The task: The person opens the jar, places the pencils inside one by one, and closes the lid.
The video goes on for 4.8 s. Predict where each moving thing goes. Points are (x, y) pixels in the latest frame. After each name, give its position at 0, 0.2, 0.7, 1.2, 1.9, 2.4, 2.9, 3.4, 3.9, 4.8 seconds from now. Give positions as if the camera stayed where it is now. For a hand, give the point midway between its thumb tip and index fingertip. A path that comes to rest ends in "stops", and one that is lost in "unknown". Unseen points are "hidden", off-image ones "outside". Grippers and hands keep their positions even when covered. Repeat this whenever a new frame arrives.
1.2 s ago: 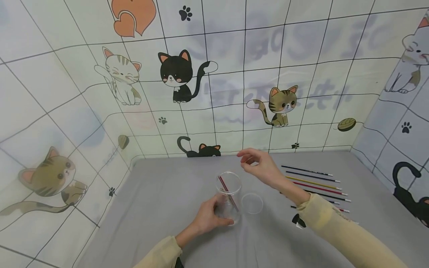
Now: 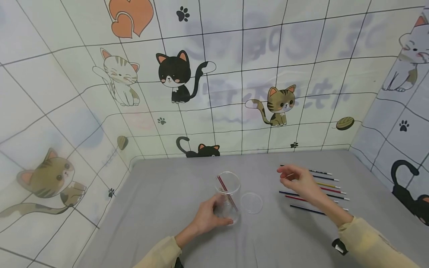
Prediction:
right hand: (282, 177) (289, 181) (299, 192) (300, 199) (298, 201) (297, 204) (297, 207) (299, 204) (299, 199) (297, 188)

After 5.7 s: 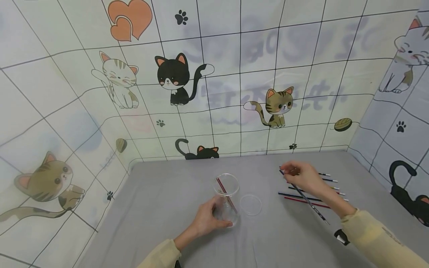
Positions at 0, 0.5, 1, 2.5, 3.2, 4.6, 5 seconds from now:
dark blue pencil: (304, 197) (298, 191) (287, 183) (250, 162) (233, 153) (224, 180) (223, 185)
right hand: (286, 174) (279, 166) (269, 159) (238, 134) (227, 123) (217, 154) (216, 161)

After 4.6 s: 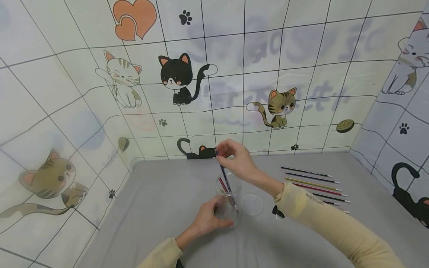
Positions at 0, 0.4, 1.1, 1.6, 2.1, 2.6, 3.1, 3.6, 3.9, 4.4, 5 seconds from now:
dark blue pencil: (226, 179) (225, 185) (225, 190) (229, 196) stops
right hand: (219, 154) (218, 161) (216, 167) (215, 168) (221, 162) (234, 161) (248, 163) (265, 169) (274, 174) (285, 178) (294, 186)

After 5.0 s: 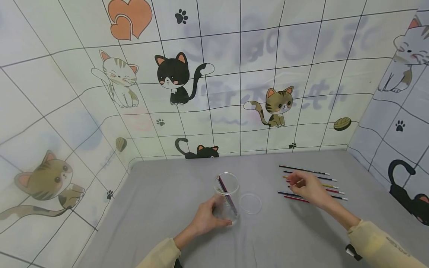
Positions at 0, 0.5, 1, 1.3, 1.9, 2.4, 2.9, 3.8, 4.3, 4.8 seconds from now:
red pencil: (303, 200) (303, 200) (303, 200) (303, 200) (303, 200) (303, 200) (317, 203) (312, 203) (308, 201) (294, 194)
right hand: (291, 185) (294, 189) (294, 193) (293, 195) (293, 196) (291, 196) (290, 198) (287, 188) (283, 179) (278, 169)

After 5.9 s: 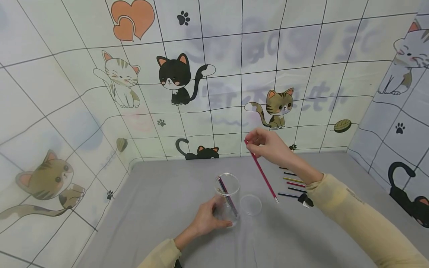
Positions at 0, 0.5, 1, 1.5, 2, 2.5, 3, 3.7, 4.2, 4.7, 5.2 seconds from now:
red pencil: (262, 172) (244, 160) (232, 152) (225, 165) (223, 182) (223, 185) (224, 186) (224, 186) (228, 194) stops
right hand: (250, 144) (235, 131) (229, 121) (222, 135) (218, 152) (218, 159) (219, 161) (219, 160) (220, 162) (218, 171) (218, 170)

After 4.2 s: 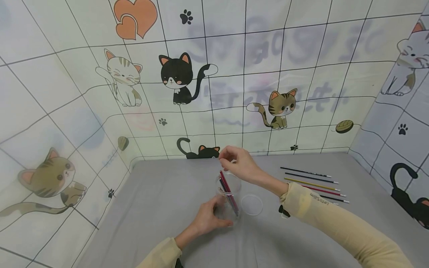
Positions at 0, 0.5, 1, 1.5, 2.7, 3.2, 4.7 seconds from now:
right hand: (222, 162) (220, 170) (219, 170) (229, 162) (271, 170) (281, 174) (290, 186)

